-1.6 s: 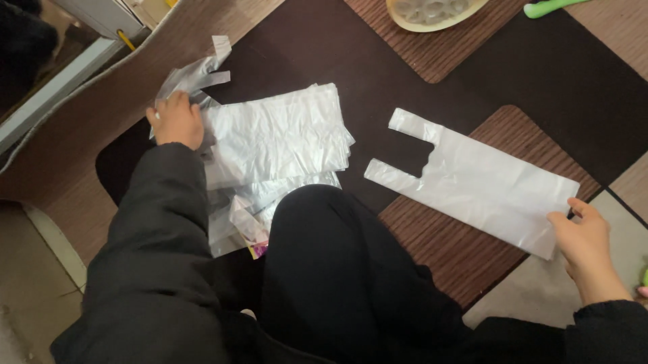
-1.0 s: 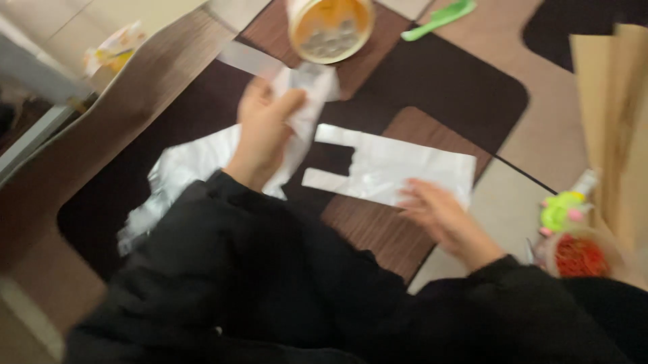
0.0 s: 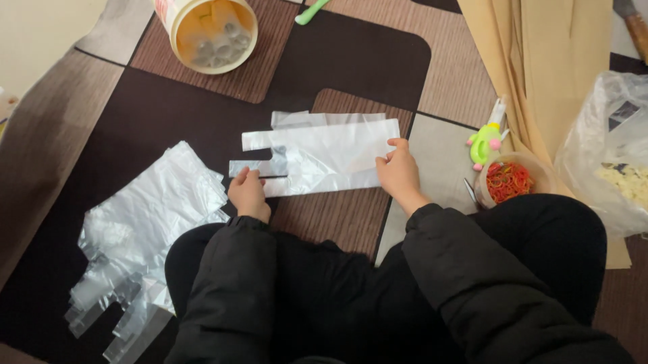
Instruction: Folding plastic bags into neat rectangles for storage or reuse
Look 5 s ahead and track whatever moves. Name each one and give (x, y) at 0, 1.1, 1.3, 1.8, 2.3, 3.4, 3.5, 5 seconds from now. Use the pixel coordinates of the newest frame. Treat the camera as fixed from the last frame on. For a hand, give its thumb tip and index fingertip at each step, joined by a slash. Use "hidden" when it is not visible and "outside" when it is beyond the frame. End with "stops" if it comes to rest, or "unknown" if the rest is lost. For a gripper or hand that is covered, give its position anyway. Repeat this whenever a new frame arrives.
left hand: (258, 173)/(247, 169) (276, 153)/(271, 158) (276, 160)/(266, 161) (286, 177)/(279, 166) (286, 174)/(283, 162) (284, 156)/(277, 138) (274, 157)/(261, 139) (378, 225)/(384, 215)
right hand: (374, 162)/(387, 146) (378, 168)/(387, 153) (386, 165)/(396, 149) (399, 169)/(406, 158) (406, 166)/(411, 151) (395, 166)/(404, 147) (395, 166)/(405, 147) (416, 124)/(399, 111)

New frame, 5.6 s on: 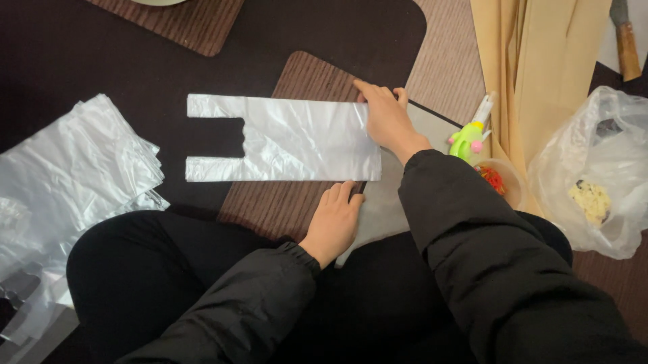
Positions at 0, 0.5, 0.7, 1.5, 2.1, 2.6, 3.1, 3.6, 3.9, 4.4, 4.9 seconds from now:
left hand: (352, 211)/(358, 200) (354, 211)/(357, 202) (355, 213)/(357, 204) (240, 134)/(239, 120) (244, 130)/(242, 115) (244, 131)/(240, 111) (250, 134)/(245, 112) (204, 126)/(195, 108) (95, 155)/(89, 158) (84, 223)/(75, 226) (73, 277)/(69, 295)
right hand: (379, 113)/(358, 86) (379, 113)/(359, 89) (380, 108)/(361, 85) (396, 119)/(400, 123) (400, 109)/(398, 119) (404, 99)/(403, 107) (401, 94)/(395, 104) (422, 86)/(418, 90) (432, 116)/(427, 106) (390, 134)/(389, 124) (391, 131)/(390, 120)

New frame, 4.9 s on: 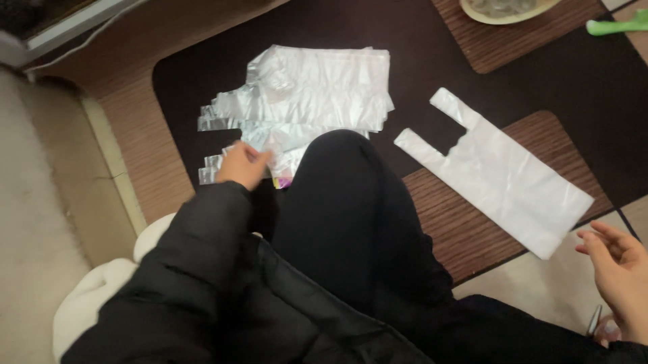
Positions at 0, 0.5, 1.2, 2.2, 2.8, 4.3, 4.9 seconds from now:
translucent white plastic bag: hidden (278, 149) (443, 135) (514, 180) (509, 183) (506, 176) (507, 174)
left hand: (270, 152)/(256, 160) (274, 148)/(265, 142) (421, 82)/(419, 95) (434, 105)/(434, 105) (463, 102)/(447, 96) (430, 150)/(434, 144) (430, 165)/(433, 155)
right hand: (588, 234)/(591, 224) (575, 228)/(579, 225) (528, 224)/(541, 202) (553, 223)/(552, 216) (580, 218)/(586, 217) (569, 208)/(582, 212) (567, 209)/(581, 209)

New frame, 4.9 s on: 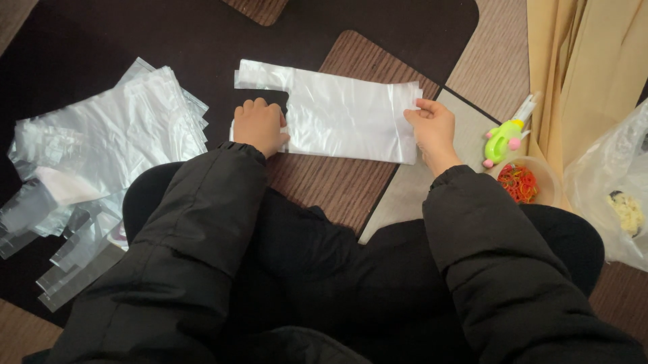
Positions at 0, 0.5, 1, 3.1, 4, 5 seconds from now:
translucent white plastic bag: hidden hidden hidden (99, 119) (298, 132) (327, 120)
left hand: (284, 137)/(278, 128) (282, 129)/(280, 121) (282, 127)/(279, 120) (167, 82)/(166, 91) (356, 143)/(358, 119) (258, 100)/(256, 101)
right hand: (406, 111)/(417, 103) (411, 115)/(421, 108) (417, 115)/(427, 109) (503, 358)/outside (349, 136)/(360, 124) (399, 119)/(403, 109)

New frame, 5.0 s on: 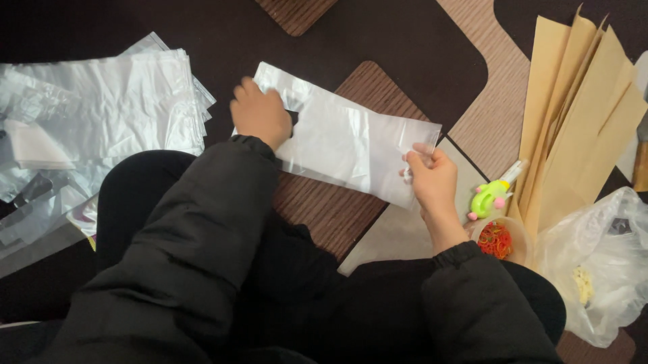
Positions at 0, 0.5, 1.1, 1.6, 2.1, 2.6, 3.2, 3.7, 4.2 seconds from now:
translucent white plastic bag: hidden hidden hidden hidden hidden hidden (110, 94) (117, 83) (313, 136)
left hand: (275, 104)/(271, 103) (302, 120)/(289, 119) (292, 114)/(296, 101) (282, 132)/(282, 133) (283, 135)/(284, 138) (293, 134)/(290, 136) (192, 90)/(175, 88) (195, 71)/(184, 71) (371, 164)/(369, 161)
right hand: (409, 154)/(413, 146) (410, 154)/(416, 149) (412, 158)/(415, 156) (405, 161)/(421, 151) (409, 172)/(424, 163) (415, 172)/(418, 166) (419, 150)/(434, 141) (413, 182)/(415, 166) (379, 157)/(380, 153)

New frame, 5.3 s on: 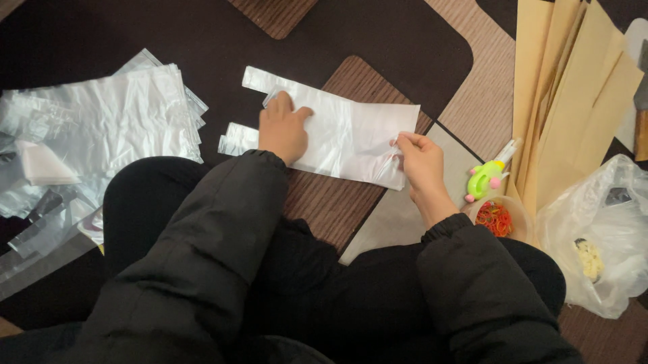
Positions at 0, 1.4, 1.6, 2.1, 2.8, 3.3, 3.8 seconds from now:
translucent white plastic bag: hidden hidden hidden hidden (106, 103) (200, 96) (319, 127)
left hand: (297, 127)/(307, 117) (290, 131)/(287, 131) (288, 130)/(286, 131) (290, 130)/(286, 131) (187, 123)/(154, 114) (276, 101)/(270, 101) (331, 139)/(334, 128)
right hand: (398, 137)/(399, 136) (406, 162)/(410, 151) (409, 165)/(417, 153) (398, 166)/(410, 152) (407, 148)/(417, 135) (371, 130)/(372, 120) (377, 129)/(377, 127)

